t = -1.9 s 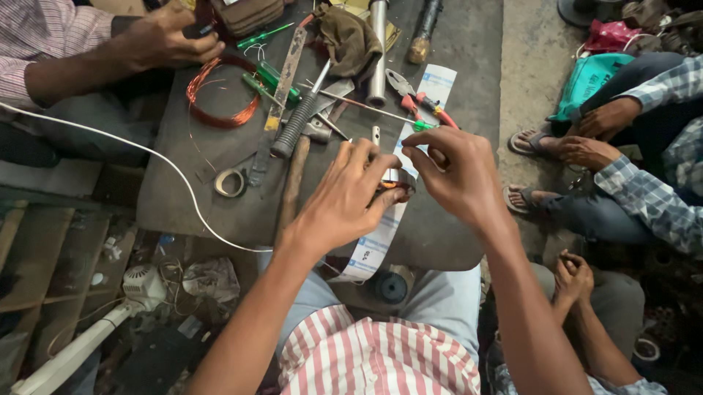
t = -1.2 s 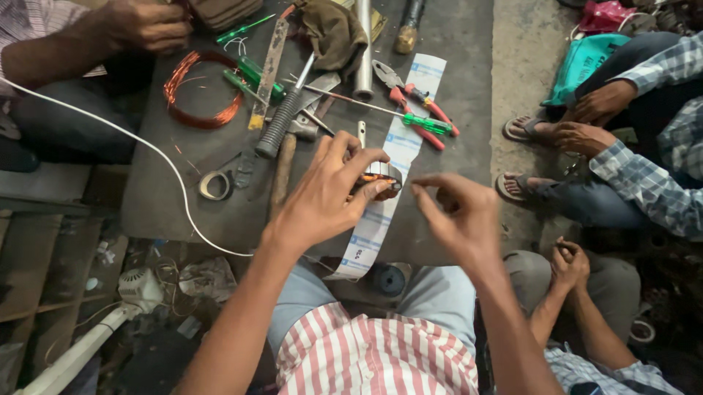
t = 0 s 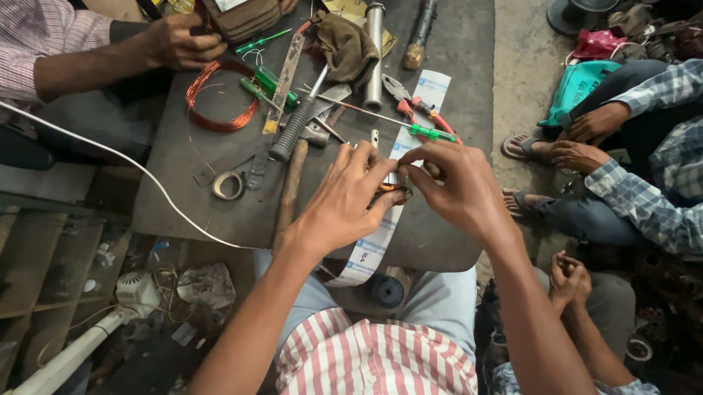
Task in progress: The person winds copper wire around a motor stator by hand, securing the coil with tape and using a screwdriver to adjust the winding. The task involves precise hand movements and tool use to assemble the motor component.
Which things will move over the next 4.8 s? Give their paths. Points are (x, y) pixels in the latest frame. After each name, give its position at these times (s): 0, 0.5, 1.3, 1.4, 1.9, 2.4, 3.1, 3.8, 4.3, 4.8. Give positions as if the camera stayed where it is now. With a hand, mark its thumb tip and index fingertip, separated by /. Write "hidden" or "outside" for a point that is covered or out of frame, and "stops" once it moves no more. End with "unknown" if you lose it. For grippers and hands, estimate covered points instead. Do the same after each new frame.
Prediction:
left hand: (397, 197)/(393, 164) (398, 197)/(392, 154) (392, 187)/(394, 160) (392, 188)/(392, 159) (384, 200)/(398, 158) (393, 193)/(384, 155) (390, 185)/(391, 158) (382, 201)/(393, 150) (395, 202)/(388, 170) (391, 207)/(386, 163)
right hand: (405, 171)/(404, 159) (405, 164)/(409, 161) (410, 197)/(416, 189) (405, 205)/(407, 195) (398, 216)/(392, 200) (403, 165)/(405, 157) (411, 203)/(414, 192) (391, 223)/(389, 208) (401, 165)/(397, 153) (399, 173)/(403, 168)

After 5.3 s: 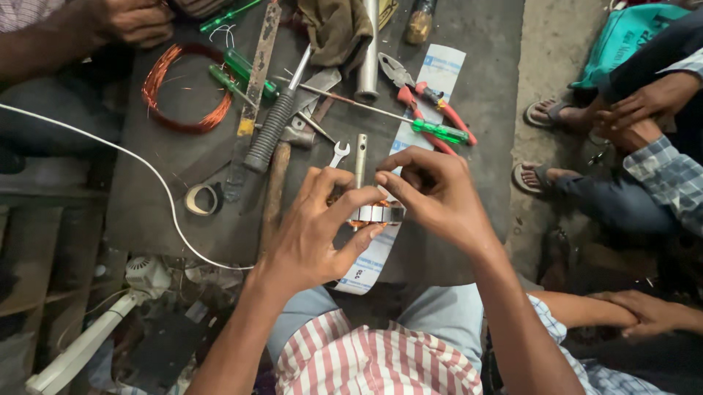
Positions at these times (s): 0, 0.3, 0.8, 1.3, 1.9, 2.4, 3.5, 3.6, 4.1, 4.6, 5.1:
left hand: (376, 230)/(378, 194) (378, 228)/(379, 198) (378, 227)/(375, 194) (380, 231)/(384, 197) (385, 211)/(393, 178) (378, 231)/(397, 182) (385, 228)/(378, 194) (385, 227)/(376, 194) (385, 228)/(382, 192) (384, 221)/(382, 183) (382, 218)/(377, 180)
right hand: (383, 178)/(386, 175) (380, 179)/(383, 176) (419, 207)/(427, 204) (389, 246)/(389, 234) (383, 257)/(385, 239) (393, 251)/(388, 233) (419, 200)/(424, 189) (416, 211)/(418, 198) (413, 223)/(414, 208) (412, 224)/(415, 208) (412, 214)/(413, 197)

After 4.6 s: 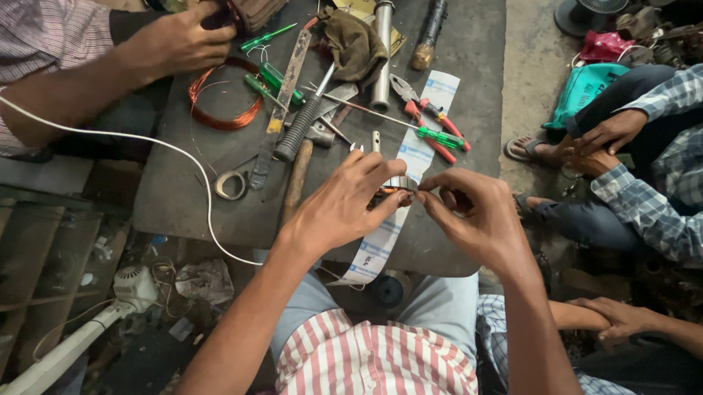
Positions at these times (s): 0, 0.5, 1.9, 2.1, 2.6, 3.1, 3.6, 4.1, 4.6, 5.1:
left hand: (400, 198)/(399, 167) (398, 196)/(396, 163) (399, 200)/(395, 160) (400, 199)/(395, 159) (399, 199)/(402, 169) (392, 188)/(393, 162) (391, 190)/(398, 157) (395, 193)/(398, 157) (402, 195)/(389, 155) (399, 201)/(395, 173)
right hand: (425, 198)/(427, 186) (425, 190)/(426, 177) (410, 161)/(414, 160) (411, 164)/(414, 161) (416, 177)/(419, 180) (428, 196)/(432, 191) (400, 230)/(397, 216) (409, 198)/(399, 185) (404, 162)/(409, 155) (423, 173)/(431, 175)

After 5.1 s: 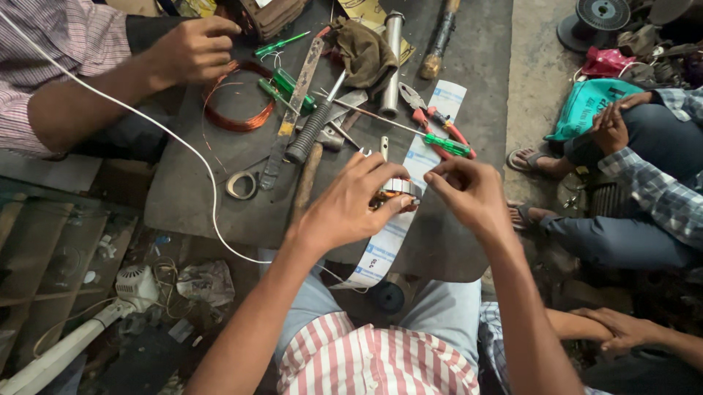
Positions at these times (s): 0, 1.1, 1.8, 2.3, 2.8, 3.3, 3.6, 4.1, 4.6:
left hand: (406, 203)/(403, 176) (408, 196)/(408, 170) (400, 201)/(409, 166) (413, 206)/(407, 173) (414, 207)/(409, 180) (410, 203)/(407, 175) (405, 199)/(409, 155) (410, 204)/(401, 171) (411, 202)/(399, 170)
right hand: (429, 178)/(437, 180) (437, 208)/(445, 204) (417, 217)/(409, 201) (421, 171)/(422, 164) (434, 184)/(439, 185) (426, 217)/(426, 205) (416, 226)/(418, 213) (420, 196)/(412, 184) (412, 173)/(411, 166)

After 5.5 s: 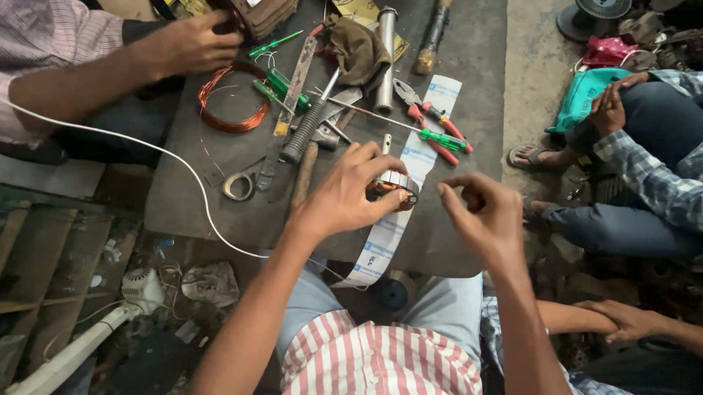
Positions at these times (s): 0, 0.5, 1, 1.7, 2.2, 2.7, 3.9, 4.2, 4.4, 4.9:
left hand: (401, 198)/(400, 173) (394, 190)/(402, 156) (393, 198)/(402, 157) (403, 197)/(393, 167) (398, 197)/(396, 172) (397, 190)/(395, 166) (404, 205)/(394, 169) (407, 204)/(404, 171) (408, 201)/(402, 169) (398, 198)/(400, 162)
right hand: (443, 187)/(451, 183) (407, 216)/(408, 203) (403, 204)/(399, 195) (405, 167)/(401, 157) (416, 168)/(421, 168) (419, 206)/(426, 198) (410, 167)/(414, 165) (414, 175)/(419, 178) (432, 183)/(439, 186) (413, 225)/(409, 208)

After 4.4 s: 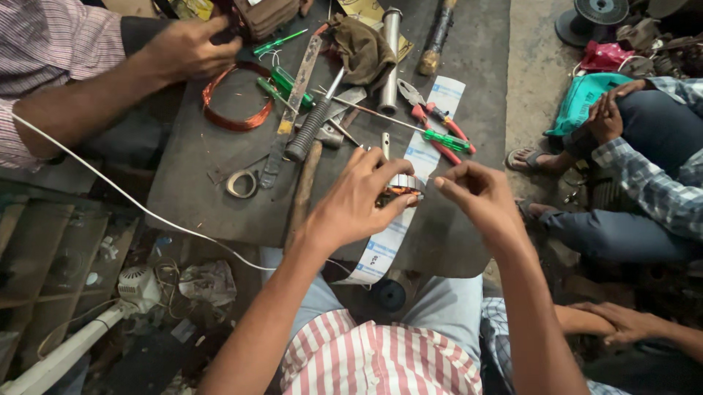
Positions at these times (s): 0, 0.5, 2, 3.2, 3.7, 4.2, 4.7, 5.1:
left hand: (414, 200)/(408, 167) (404, 196)/(406, 161) (408, 194)/(406, 164) (409, 201)/(396, 175) (406, 198)/(402, 172) (402, 191)/(398, 167) stops
right hand: (437, 182)/(443, 185) (419, 224)/(415, 207) (437, 195)/(440, 188) (412, 176)/(411, 164) (420, 174)/(424, 174) (431, 188)/(436, 182) (422, 201)/(428, 193) (403, 219)/(404, 213)

